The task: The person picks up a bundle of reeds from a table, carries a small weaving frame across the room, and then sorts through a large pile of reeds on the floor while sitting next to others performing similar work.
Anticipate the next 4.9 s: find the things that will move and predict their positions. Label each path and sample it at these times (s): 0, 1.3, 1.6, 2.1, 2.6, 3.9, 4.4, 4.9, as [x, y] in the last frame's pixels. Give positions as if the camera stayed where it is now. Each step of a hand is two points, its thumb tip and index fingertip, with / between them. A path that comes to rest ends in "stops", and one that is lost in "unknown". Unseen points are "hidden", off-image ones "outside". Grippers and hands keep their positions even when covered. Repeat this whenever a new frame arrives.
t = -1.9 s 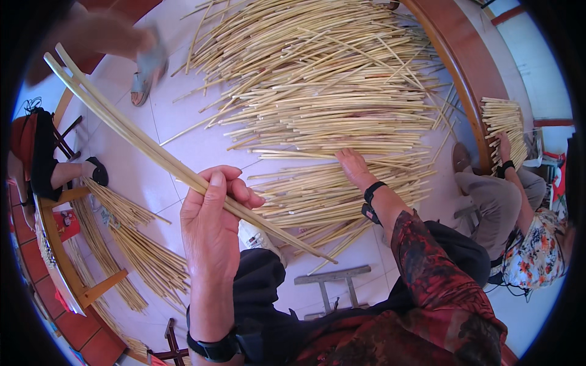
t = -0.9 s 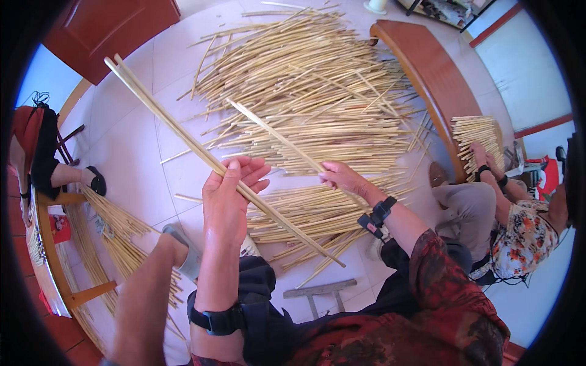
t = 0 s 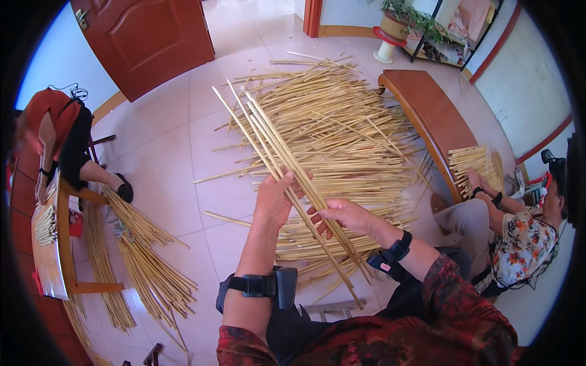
bundle of reeds: [288, 188] [269, 190] [245, 205] [249, 194] [250, 191] [262, 187] [260, 185] [263, 179]
single reed: [313, 192] [323, 187] [339, 198] [344, 230] hidden hidden hidden hidden
left hand: [289, 172]/[295, 168] [268, 166]/[273, 164] [230, 165]/[236, 167] [240, 163]/[247, 165] [244, 165]/[251, 167] [257, 166]/[264, 167] [256, 167]/[265, 169] [263, 168]/[272, 169]
right hand: [321, 211]/[309, 214] [339, 220]/[328, 218] [354, 213]/[349, 216] [347, 233]/[347, 233] [352, 236]/[351, 236] [348, 238]/[345, 231] [346, 225]/[345, 224] [343, 220]/[342, 218]

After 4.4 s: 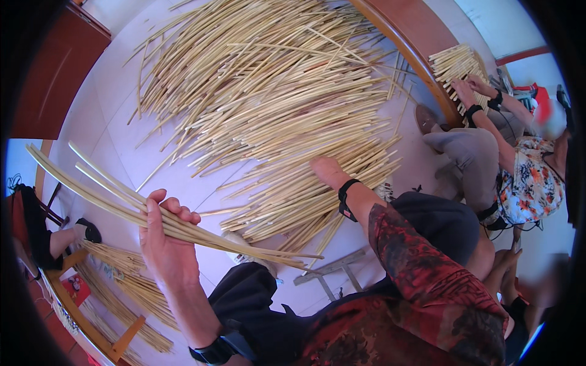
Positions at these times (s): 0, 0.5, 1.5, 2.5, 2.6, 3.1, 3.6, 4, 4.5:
bundle of reeds: [165, 223] [163, 217] [206, 214] [160, 221] [162, 222] [164, 223] [167, 219] stops
single reed: hidden [304, 161] [221, 197] hidden hidden hidden hidden hidden hidden
left hand: [147, 203]/[161, 194] [154, 202]/[168, 191] [175, 187]/[192, 171] [146, 204]/[157, 192] [148, 206]/[160, 193] [155, 206]/[168, 194] [162, 202]/[175, 193] [167, 201]/[180, 191] [168, 201]/[182, 190]
right hand: [317, 168]/[316, 165] [311, 164]/[310, 162] [222, 207]/[227, 209] [315, 178]/[313, 176] [317, 177]/[315, 176] [306, 148]/[301, 142] [306, 150]/[304, 148] [305, 136]/[304, 133] [307, 140]/[306, 139]

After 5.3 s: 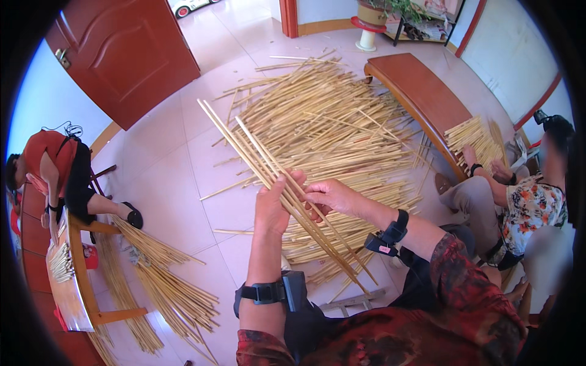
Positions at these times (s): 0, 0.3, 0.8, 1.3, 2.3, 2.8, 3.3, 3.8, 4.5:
bundle of reeds: [282, 192] [282, 199] [271, 203] [266, 203] [265, 194] [264, 189] stops
left hand: [280, 176]/[288, 172] [272, 177]/[278, 171] [240, 171]/[247, 165] [251, 175]/[260, 179] unknown
right hand: [306, 195]/[300, 201] [300, 201]/[298, 207] [318, 236]/[310, 243] [306, 234]/[300, 241] [353, 210]/[350, 208] [348, 211]/[347, 210] [344, 200]/[343, 199] [348, 207]/[345, 206] [353, 220]/[351, 218]

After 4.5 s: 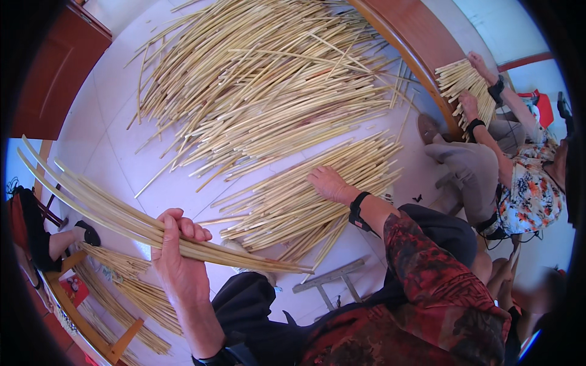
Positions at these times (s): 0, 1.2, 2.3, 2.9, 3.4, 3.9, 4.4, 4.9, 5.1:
bundle of reeds: [165, 236] [165, 237] hidden [174, 226] stops
right hand: [316, 183]/[313, 180] [309, 174]/[307, 170] [305, 158]/[301, 152] [312, 153]/[309, 147] [316, 152]/[313, 147] [319, 149]/[317, 145] [319, 163]/[315, 161] [309, 145]/[307, 142] [310, 145]/[307, 140]

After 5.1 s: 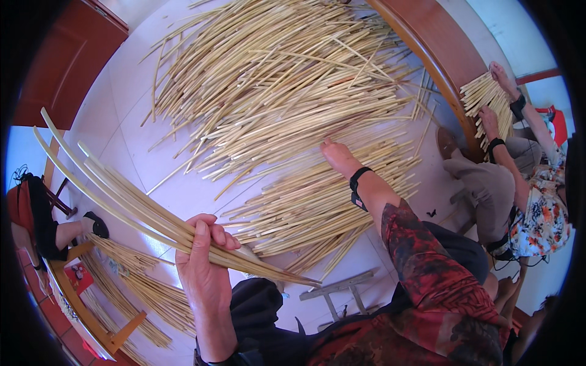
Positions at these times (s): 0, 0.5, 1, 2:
bundle of reeds: [183, 237] [182, 235] [191, 243] [202, 240]
single reed: hidden [324, 153] [269, 148] [229, 209]
right hand: [329, 153]/[326, 148] [330, 157]/[329, 155] [290, 171]/[283, 165] [282, 253]/[269, 238]

